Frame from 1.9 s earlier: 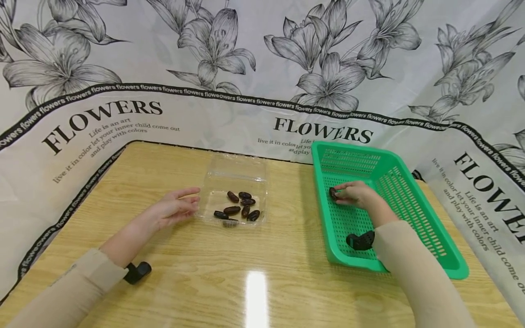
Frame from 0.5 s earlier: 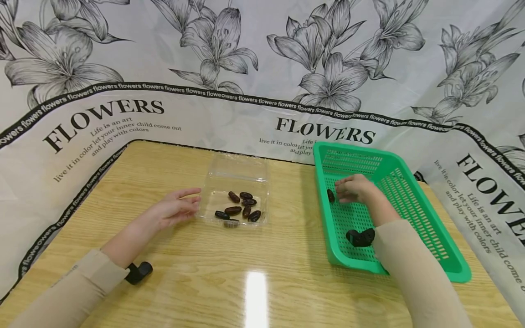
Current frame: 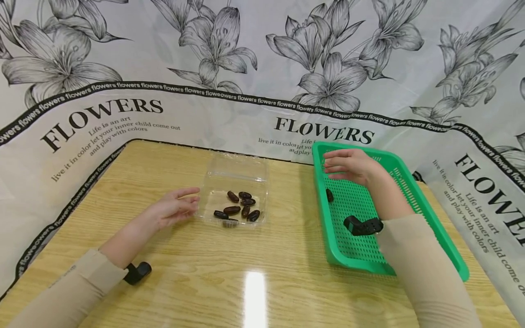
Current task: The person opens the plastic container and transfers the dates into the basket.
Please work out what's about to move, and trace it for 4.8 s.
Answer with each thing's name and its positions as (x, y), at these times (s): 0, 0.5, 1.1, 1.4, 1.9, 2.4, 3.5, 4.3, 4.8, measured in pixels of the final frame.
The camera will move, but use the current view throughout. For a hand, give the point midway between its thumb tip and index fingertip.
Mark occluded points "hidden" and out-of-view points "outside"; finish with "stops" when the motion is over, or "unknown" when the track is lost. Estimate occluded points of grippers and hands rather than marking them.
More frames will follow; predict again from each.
dark brown date: (232, 197) (232, 197) (232, 197) (232, 197) (232, 197) (230, 196) (227, 192) (230, 178) (249, 167)
right hand: (332, 158) (295, 157) (257, 178) (248, 185) (241, 193) (239, 198) (233, 190) (237, 173) (257, 164)

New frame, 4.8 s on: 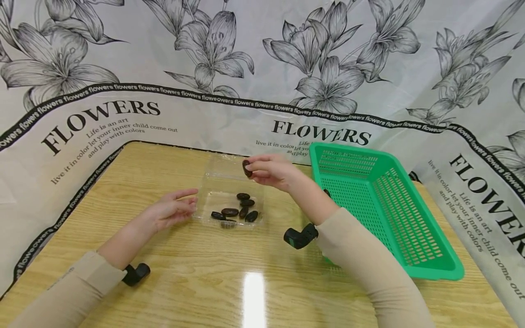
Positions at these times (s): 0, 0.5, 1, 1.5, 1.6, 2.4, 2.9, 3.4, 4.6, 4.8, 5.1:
dark brown date: (247, 169) (276, 162) (306, 161) (331, 166) (334, 169) (338, 191) (336, 195) stops
right hand: (255, 165) (283, 157) (314, 156) (338, 163) (341, 165) (343, 186) (341, 193) (342, 193) (313, 160) (298, 162) (281, 167)

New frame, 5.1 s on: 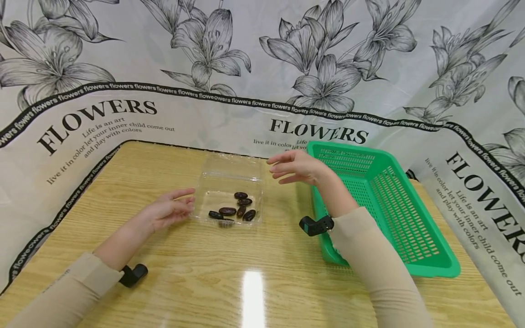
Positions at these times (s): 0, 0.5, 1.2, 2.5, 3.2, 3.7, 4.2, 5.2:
dark brown date: (227, 211) (227, 211) (227, 211) (227, 212) (225, 210) (224, 198) (227, 185) (245, 172)
right hand: (278, 166) (257, 176) (237, 191) (230, 211) (227, 206) (228, 195) (232, 180) (252, 168)

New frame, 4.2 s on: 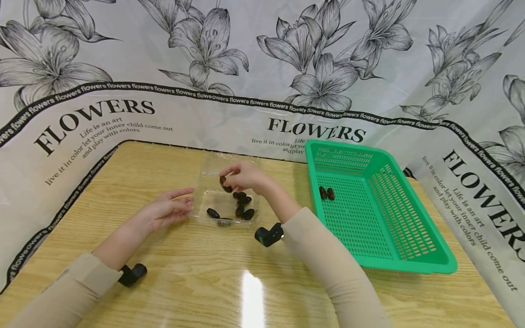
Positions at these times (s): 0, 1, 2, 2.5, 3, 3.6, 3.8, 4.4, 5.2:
dark brown date: (226, 184) (243, 172) (294, 168) (313, 171) (329, 180) (336, 184) (338, 185) (338, 186) (337, 195)
right hand: (231, 180) (250, 168) (302, 160) (320, 163) (334, 173) (342, 177) (343, 177) (343, 179) (342, 188)

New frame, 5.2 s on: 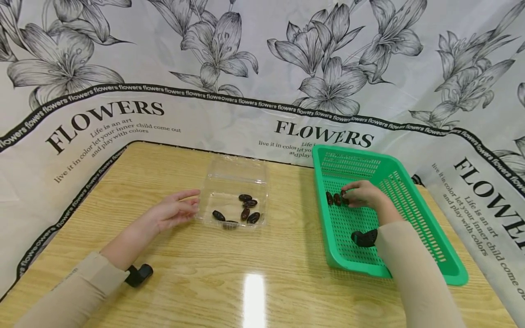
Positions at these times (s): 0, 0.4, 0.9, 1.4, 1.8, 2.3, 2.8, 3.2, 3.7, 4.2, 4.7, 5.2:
right hand: (349, 192) (350, 193) (351, 194) (354, 190) (350, 174) (327, 160) (286, 165) (257, 179) (233, 205) (223, 215) (221, 215) (224, 202)

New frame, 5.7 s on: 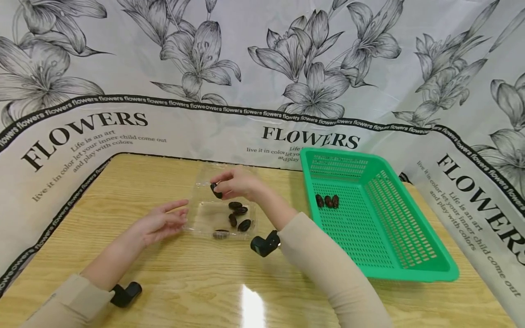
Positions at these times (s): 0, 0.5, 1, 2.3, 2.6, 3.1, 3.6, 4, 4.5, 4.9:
dark brown date: (217, 190) (227, 182) (241, 176) (312, 172) (321, 172) (333, 174) (342, 178) (347, 182) (345, 188) (345, 194)
right hand: (222, 187) (232, 178) (249, 171) (319, 165) (327, 165) (338, 168) (348, 173) (352, 177) (352, 182) (350, 188)

